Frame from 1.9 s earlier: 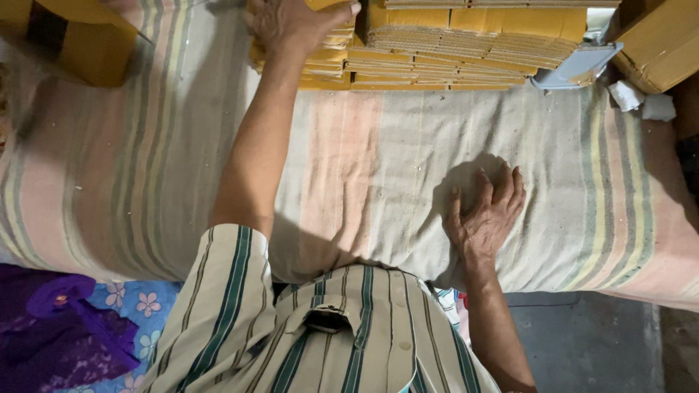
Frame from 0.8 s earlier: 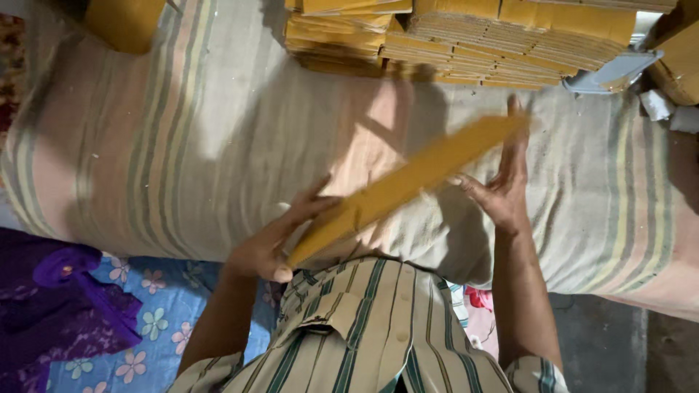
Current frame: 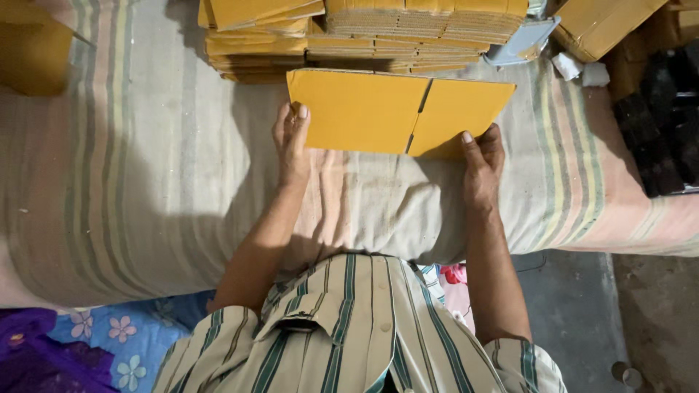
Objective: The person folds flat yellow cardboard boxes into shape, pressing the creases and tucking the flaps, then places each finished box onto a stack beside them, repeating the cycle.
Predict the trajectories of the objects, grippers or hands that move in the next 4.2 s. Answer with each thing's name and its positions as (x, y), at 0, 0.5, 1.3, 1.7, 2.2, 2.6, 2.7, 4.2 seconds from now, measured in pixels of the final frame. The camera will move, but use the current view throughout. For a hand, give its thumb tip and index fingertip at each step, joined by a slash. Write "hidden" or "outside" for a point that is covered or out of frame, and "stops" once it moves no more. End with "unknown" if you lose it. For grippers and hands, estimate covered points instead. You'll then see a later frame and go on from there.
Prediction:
yellow cardboard box: (398, 112) (397, 116) (399, 113) (393, 111) (389, 110) (397, 110) (394, 111) (391, 125)
left hand: (301, 113)/(307, 108) (304, 123)/(301, 107) (317, 137)/(322, 117) (336, 162)/(329, 132) (317, 151)/(305, 82) (350, 150)/(317, 84) (355, 148)/(321, 83) (359, 138)/(348, 96)
right hand: (466, 136)/(471, 124) (469, 137)/(470, 124) (460, 139)/(479, 102) (454, 142)/(443, 125) (482, 148)/(480, 84) (453, 134)/(474, 82) (445, 137)/(462, 92) (451, 123)/(472, 80)

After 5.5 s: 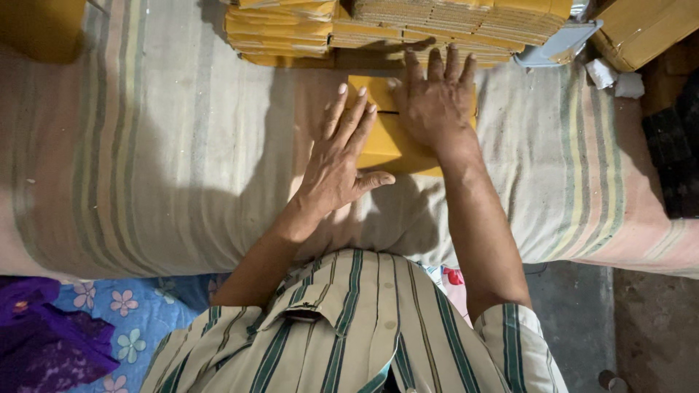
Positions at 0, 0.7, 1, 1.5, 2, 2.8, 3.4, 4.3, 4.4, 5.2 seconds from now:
left hand: (395, 182)/(370, 104) (395, 186)/(383, 114) (402, 187)/(375, 106) (400, 179)/(368, 111) (395, 179)/(369, 112) (389, 163)/(362, 117) (356, 86)/(356, 77) (342, 83)/(347, 69) (349, 89)/(350, 81) (352, 88)/(353, 95)
right hand: (394, 81)/(412, 46) (401, 84)/(417, 56) (396, 80)/(410, 56) (387, 86)/(408, 53) (382, 90)/(405, 55) (385, 89)/(408, 54) (367, 88)/(385, 77) (358, 95)/(374, 77) (374, 93)/(392, 77) (374, 95)/(393, 75)

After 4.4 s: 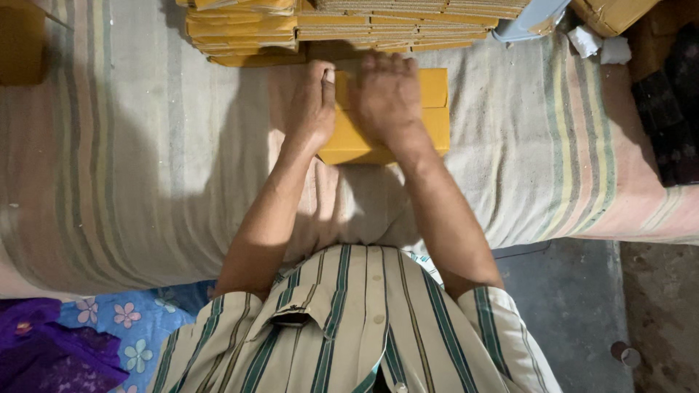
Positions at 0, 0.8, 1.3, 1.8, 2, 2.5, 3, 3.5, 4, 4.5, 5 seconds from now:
left hand: (328, 80)/(329, 71) (332, 78)/(335, 86) (349, 70)/(351, 65) (431, 71)/(417, 66) (387, 75)/(375, 69) (442, 62)/(423, 58) (366, 63)/(357, 59) (368, 59)/(363, 60) (393, 170)/(375, 92) (364, 166)/(349, 95) (362, 166)/(352, 102)
right hand: (353, 82)/(371, 63) (354, 84)/(373, 61) (428, 78)/(446, 53) (446, 73)/(459, 59) (445, 76)/(457, 59) (445, 69)/(456, 65) (441, 77)/(461, 54) (415, 65)/(426, 59) (375, 153)/(398, 80) (409, 161)/(442, 89) (411, 166)/(442, 99)

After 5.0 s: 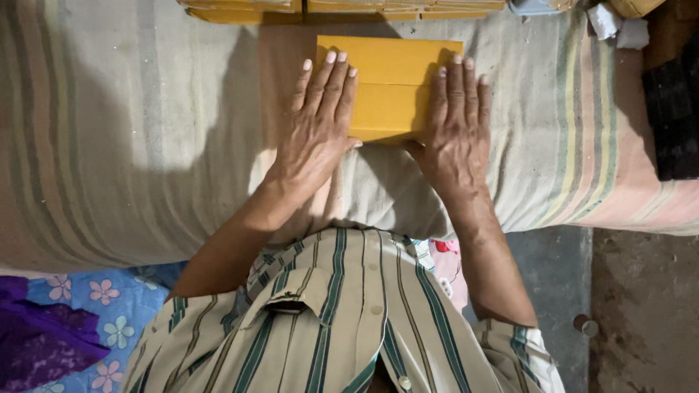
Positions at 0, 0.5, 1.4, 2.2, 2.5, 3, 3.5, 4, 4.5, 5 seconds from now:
left hand: (356, 143)/(348, 74) (354, 139)/(352, 76) (419, 71)/(403, 11) (408, 86)/(402, 41) (388, 46)/(371, 44) (469, 27)/(469, 27) (457, 29)/(451, 34) (356, 34)/(343, 12) (331, 129)/(308, 84) (354, 139)/(350, 75)
right hand: (406, 145)/(445, 76) (425, 115)/(428, 84) (413, 126)/(436, 67) (436, 51)/(442, 55) (409, 53)/(426, 45) (438, 62)/(492, 5) (431, 62)/outside (416, 44)/(429, 45) (425, 46)/(437, 49) (350, 118)/(379, 47)

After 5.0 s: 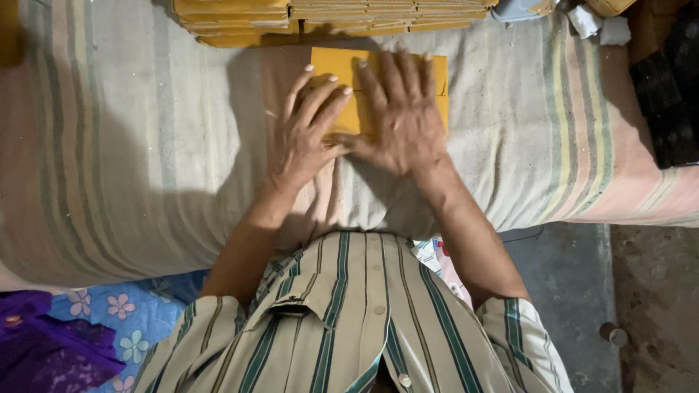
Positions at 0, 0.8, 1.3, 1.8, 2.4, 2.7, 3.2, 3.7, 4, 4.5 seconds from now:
left hand: (355, 151)/(347, 91) (370, 155)/(349, 83) (369, 156)/(349, 86) (375, 157)/(341, 74) (379, 162)/(344, 78) (370, 166)/(344, 91) (377, 152)/(344, 92) (365, 61)/(366, 47) (362, 41)/(355, 64) (379, 42)/(371, 59)
right hand: (349, 130)/(372, 64) (395, 143)/(454, 96) (473, 89)/(453, 46) (431, 73)/(436, 46) (437, 49)/(438, 23) (360, 77)/(384, 34) (366, 77)/(391, 30) (393, 59)/(406, 56) (404, 52)/(415, 53) (413, 43)/(426, 28)

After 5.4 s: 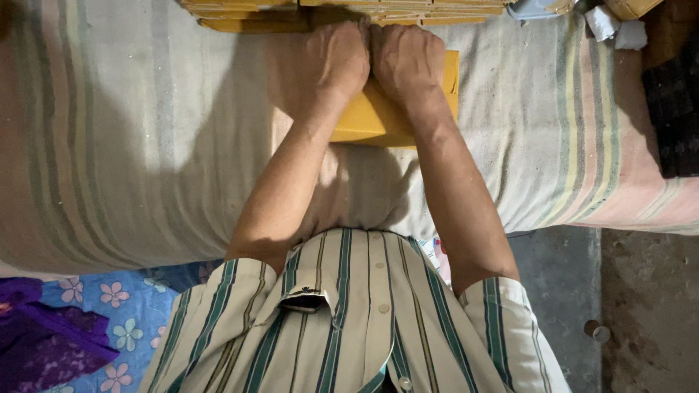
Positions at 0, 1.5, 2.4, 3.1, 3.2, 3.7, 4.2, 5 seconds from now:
left hand: (369, 17)/(358, 44) (375, 23)/(361, 53) (382, 26)/(370, 61) (380, 29)/(364, 39) (381, 44)/(377, 20) (360, 153)/(372, 74) (353, 138)/(349, 77) (365, 140)/(346, 87)
right hand: (378, 31)/(389, 48) (398, 31)/(411, 52) (404, 35)/(416, 52) (398, 37)/(413, 29) (396, 45)/(416, 14) (392, 111)/(393, 63) (408, 154)/(441, 89) (412, 143)/(440, 113)

